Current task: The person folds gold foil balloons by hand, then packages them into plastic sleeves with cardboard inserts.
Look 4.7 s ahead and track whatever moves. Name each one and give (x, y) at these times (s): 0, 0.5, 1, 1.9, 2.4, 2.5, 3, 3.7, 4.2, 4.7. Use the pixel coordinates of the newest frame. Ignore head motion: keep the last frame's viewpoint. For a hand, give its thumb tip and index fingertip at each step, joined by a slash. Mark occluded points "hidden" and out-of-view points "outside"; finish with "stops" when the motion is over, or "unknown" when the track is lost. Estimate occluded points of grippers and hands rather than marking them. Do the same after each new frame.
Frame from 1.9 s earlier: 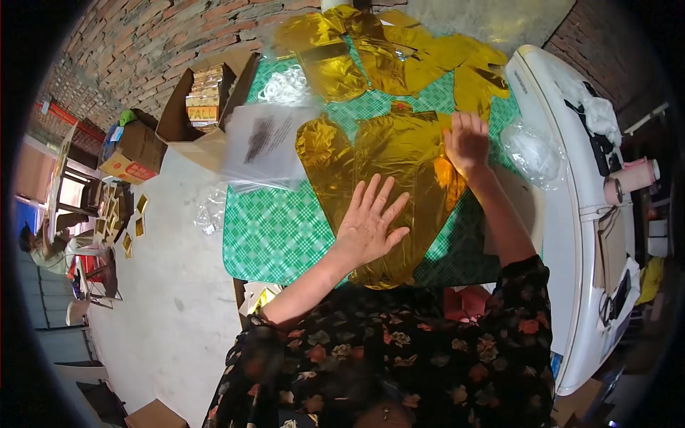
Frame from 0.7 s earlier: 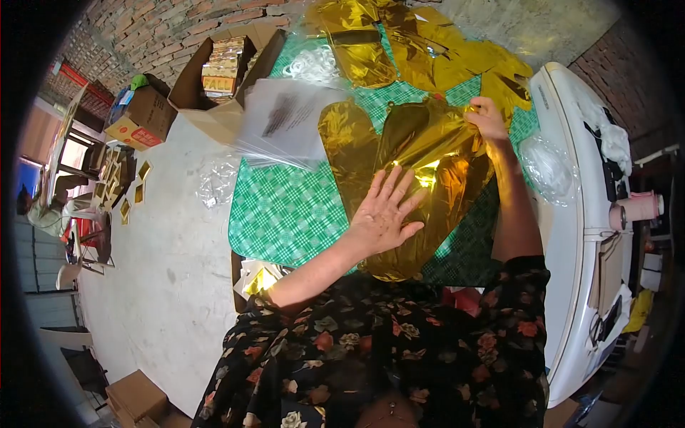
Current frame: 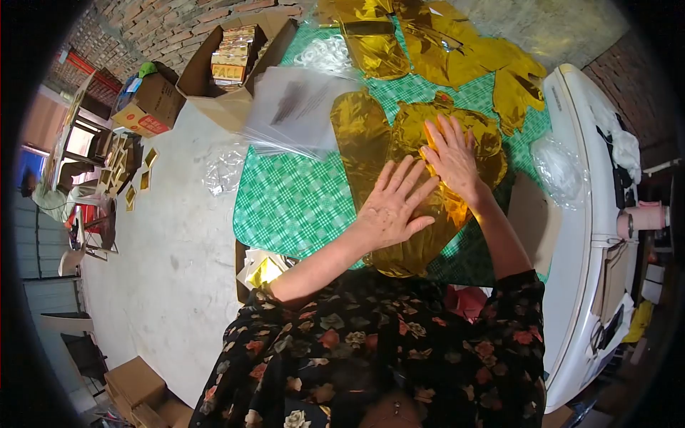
gold foil balloon: (412, 175) (412, 176) (412, 177) (410, 180) (409, 189) (409, 189) (410, 192) (406, 193) (407, 194) (408, 185)
left hand: (433, 220)/(438, 177) (425, 204)/(415, 164) unknown
right hand: (424, 148)/(430, 122) (426, 149)/(434, 124) (417, 147)/(424, 119) (419, 157)/(422, 130) (424, 254)/(430, 221) (418, 267)/(425, 235) (425, 277)/(433, 256) (411, 280)/(419, 258) (412, 281)/(422, 258) (406, 273)/(416, 247)

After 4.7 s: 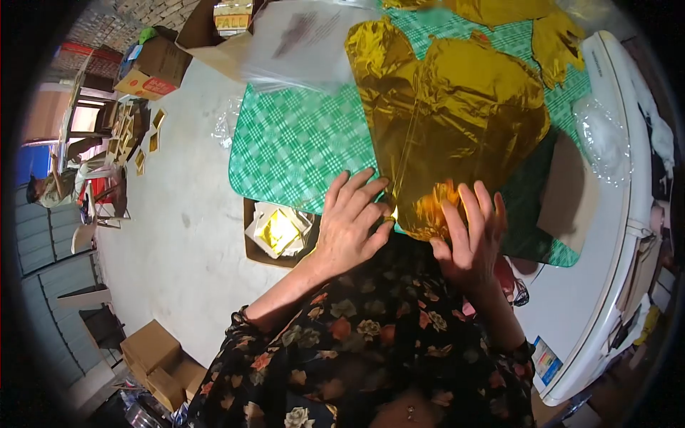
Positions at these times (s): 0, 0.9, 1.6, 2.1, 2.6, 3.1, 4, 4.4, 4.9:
right hand: (433, 235)/(447, 203) (418, 137)/(420, 109) (418, 116)/(424, 79) (378, 93)/(383, 53) (380, 89)/(385, 49) (463, 96)/(476, 65) (434, 95)/(438, 62) (431, 92)/(435, 60) (448, 47)/(440, 31)

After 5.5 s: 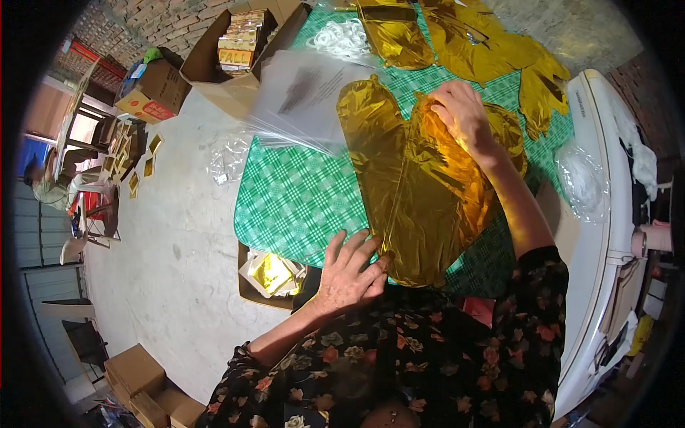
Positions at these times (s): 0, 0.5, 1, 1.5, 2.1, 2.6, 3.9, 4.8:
left hand: (379, 273)/(389, 257) (380, 276)/(387, 254) (401, 140)/(408, 117) (405, 130)/(409, 114) (401, 130)/(409, 114) (437, 167)/(435, 130) (449, 200)/(444, 158) unknown
right hand: (437, 109)/(434, 96) (437, 118)/(426, 102) (440, 116)/(433, 96) (433, 121)/(427, 101) (428, 120)/(422, 98) (428, 120)/(422, 99) (422, 127)/(417, 112) (455, 133)/(459, 112)

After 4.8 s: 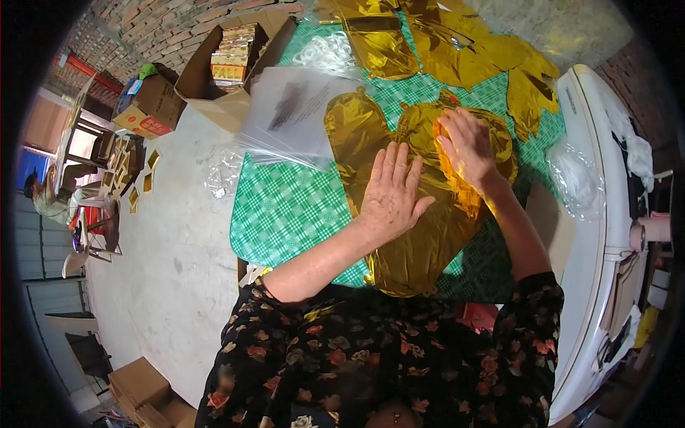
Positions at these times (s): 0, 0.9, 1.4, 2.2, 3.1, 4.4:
right hand: (441, 140)/(444, 119) (480, 118)/(484, 110) (481, 122)/(487, 117) (462, 121)/(469, 109) (472, 120)/(476, 116) (463, 118)/(472, 114)

